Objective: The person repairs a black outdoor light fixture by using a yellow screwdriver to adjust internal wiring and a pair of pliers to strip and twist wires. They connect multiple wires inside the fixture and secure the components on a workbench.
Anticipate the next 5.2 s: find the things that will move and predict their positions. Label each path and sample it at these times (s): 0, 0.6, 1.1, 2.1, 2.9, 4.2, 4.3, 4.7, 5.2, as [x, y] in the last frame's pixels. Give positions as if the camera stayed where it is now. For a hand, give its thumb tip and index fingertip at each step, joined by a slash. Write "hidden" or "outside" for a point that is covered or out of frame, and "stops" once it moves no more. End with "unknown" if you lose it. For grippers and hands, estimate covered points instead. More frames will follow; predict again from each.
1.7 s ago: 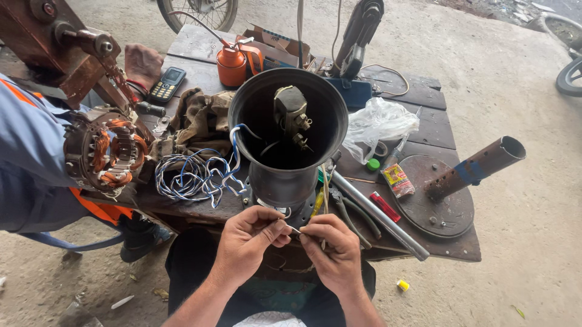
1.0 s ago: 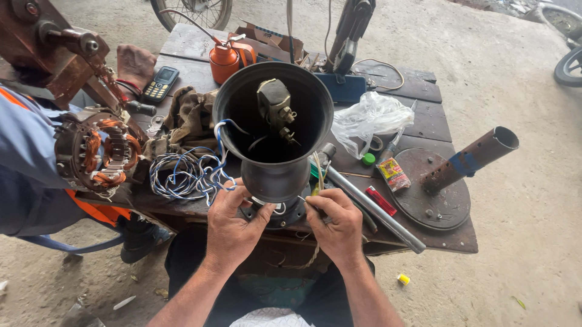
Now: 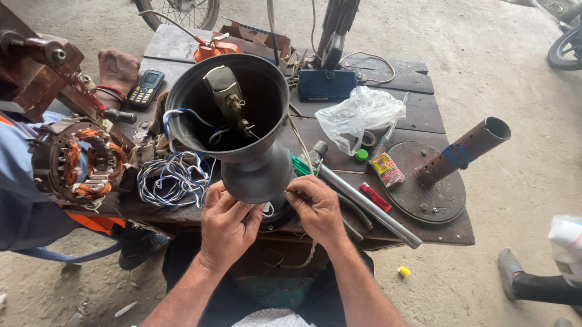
black bell-shaped metal fixture: [247, 156] [248, 150] [271, 147] [247, 146] [241, 149] [246, 141] [245, 142] [239, 142] [246, 144]
dark-handled pliers: [353, 213] [353, 213] [353, 213] [353, 213] [308, 209] [310, 223] [296, 221] [285, 200] [283, 191]
left hand: [267, 202]/[268, 190] [278, 199]/[275, 186] [271, 193]/[271, 189] [254, 196]/[252, 186] [241, 205]/[240, 189] [244, 194]/[246, 174] [245, 195]/[247, 177] [243, 197]/[244, 181] [244, 200]/[244, 183]
right hand: [287, 196]/[286, 192] [289, 188]/[286, 187] [289, 184]/[285, 183] [263, 188]/[260, 179] [302, 211]/[312, 196] [309, 234]/[321, 227] [309, 238]/[314, 221] [302, 220]/[300, 204] [295, 208]/[290, 195]

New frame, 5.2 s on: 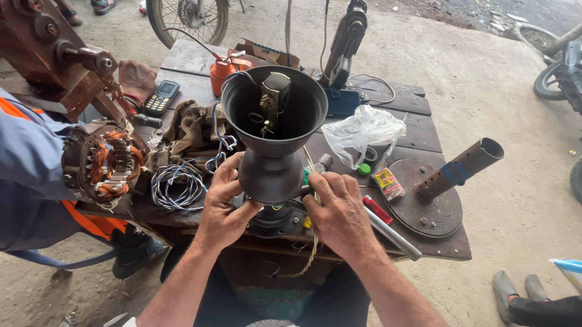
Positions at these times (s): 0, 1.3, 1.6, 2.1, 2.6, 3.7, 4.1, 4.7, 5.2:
black bell-shaped metal fixture: [272, 149] [270, 149] [270, 149] [270, 149] [270, 149] [279, 145] [287, 140] [287, 140] [293, 146]
dark-handled pliers: [307, 193] [304, 233] [274, 251] [279, 253] [311, 271] [267, 238] [272, 228] [275, 226] [276, 232]
left hand: [267, 201]/[268, 185] [224, 187]/[220, 186] [238, 191]/[237, 191] [231, 188]/[233, 187] [345, 191]/[353, 180] [269, 181]/[273, 179] [272, 178]/[273, 171] [272, 175]/[273, 169] [272, 179]/[273, 180]
right hand: [311, 212]/[307, 200] [295, 256]/[289, 251] [278, 276]/[262, 265] [284, 285]/[267, 278] [307, 301]/[296, 286] [276, 282]/[250, 253] [284, 264]/[256, 246] [289, 257]/[271, 248] [279, 257]/[268, 255]

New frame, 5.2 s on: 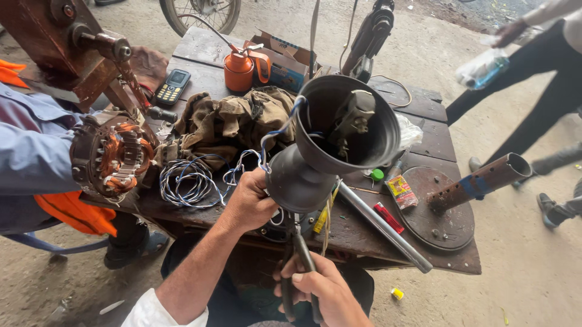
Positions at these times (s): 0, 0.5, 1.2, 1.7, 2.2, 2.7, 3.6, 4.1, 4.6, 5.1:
black bell-shaped metal fixture: [320, 160] [302, 152] [295, 177] [309, 174] [297, 172] [296, 181] [294, 171] [296, 168] [292, 176] [295, 180]
dark-handled pliers: [296, 252] [299, 257] [375, 209] [373, 204] [372, 199] stops
left hand: [294, 192]/[295, 193] [287, 192]/[289, 186] [256, 208]/[259, 156] [314, 207]/[309, 165] [295, 215]/[295, 169] [293, 229]/[291, 179] [249, 220]/[223, 190] [242, 214]/[238, 195] [261, 225]/[249, 195] [259, 224]/[252, 199]
right hand: [298, 278]/[284, 273] [312, 302]/[286, 277] [377, 232]/[383, 219] [341, 198]/[335, 161] [286, 192]/[285, 166] [275, 261]/[302, 187] [284, 226]/[310, 202] [284, 236]/[306, 198] [258, 226]/[281, 182] [261, 221]/[282, 178]

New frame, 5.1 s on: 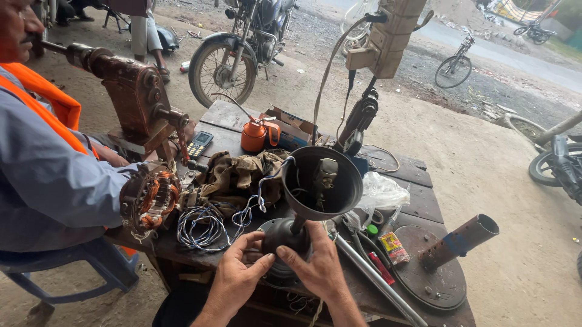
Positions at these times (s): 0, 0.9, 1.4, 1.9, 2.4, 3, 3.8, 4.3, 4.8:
black bell-shaped metal fixture: [305, 218] [309, 230] [305, 236] [294, 220] stops
beige twisted cord: [317, 311] [317, 311] [317, 311] [317, 311] [319, 295] [354, 293] [342, 299] [329, 281] [335, 280]
left hand: [272, 256]/[266, 235] [333, 246]/[316, 162] [311, 249]/[296, 195] [198, 277]/[190, 264] [215, 282]/[211, 277] [292, 304]/[294, 316] outside outside [258, 300]/[272, 315]
right hand: [277, 248]/[294, 215] [301, 238]/[301, 242] [326, 244]/[336, 212] [336, 284]/[338, 271] outside outside outside [287, 316]/[283, 313] [288, 311]/[285, 310]

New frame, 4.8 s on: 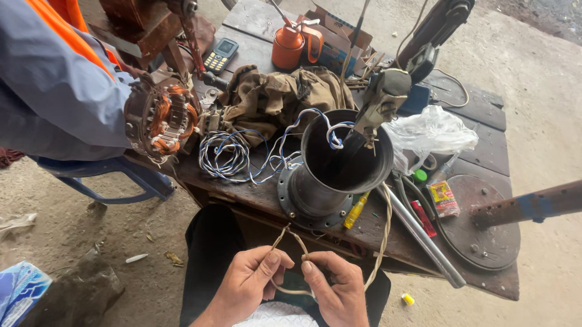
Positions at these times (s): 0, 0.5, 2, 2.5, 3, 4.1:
blue and white twisted wire: [227, 155] [227, 155] [227, 155] [223, 152] [260, 129] [232, 167]
beige twisted cord: [375, 268] [377, 268] [412, 238] [413, 244] [442, 281] [396, 276]
left hand: [276, 254]/[290, 268] [279, 258]/[292, 274] [265, 188]/[249, 184] [276, 139]/[263, 136] [257, 142]/[253, 133] [226, 186]/[230, 179]
right hand: [308, 266]/[305, 263] [313, 262]/[307, 261] [379, 255]/[392, 246] [359, 268]/[387, 259] [374, 279]/[405, 273] [409, 266]/[438, 239]

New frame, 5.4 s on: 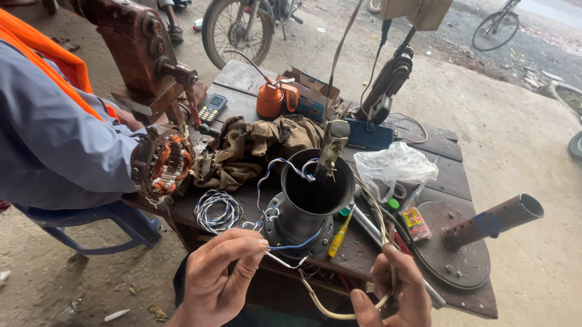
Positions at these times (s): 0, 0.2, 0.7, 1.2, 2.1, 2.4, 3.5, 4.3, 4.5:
blue and white twisted wire: [229, 216] [225, 215] [243, 235] [244, 227] [238, 257] [201, 242] [259, 299] outside outside
beige twisted cord: [364, 311] [362, 297] [344, 269] [345, 267] [376, 299] [371, 296] [368, 294] [353, 261] [355, 267]
left hand: [263, 255]/[265, 244] [252, 246]/[250, 235] [224, 231]/[216, 219] [208, 227]/[202, 203] [240, 230]/[249, 221] [196, 157]/[216, 147] [226, 236]/[244, 227] [255, 246]/[282, 260] [274, 261]/[304, 276]
right hand: [357, 288]/[389, 249] [364, 273]/[392, 225] [358, 239]/[366, 183] [359, 243]/[372, 194] [398, 286]/[401, 258] [416, 286]/[413, 266] [353, 304]/[333, 280] [311, 303]/[301, 300] [310, 304]/[297, 297]

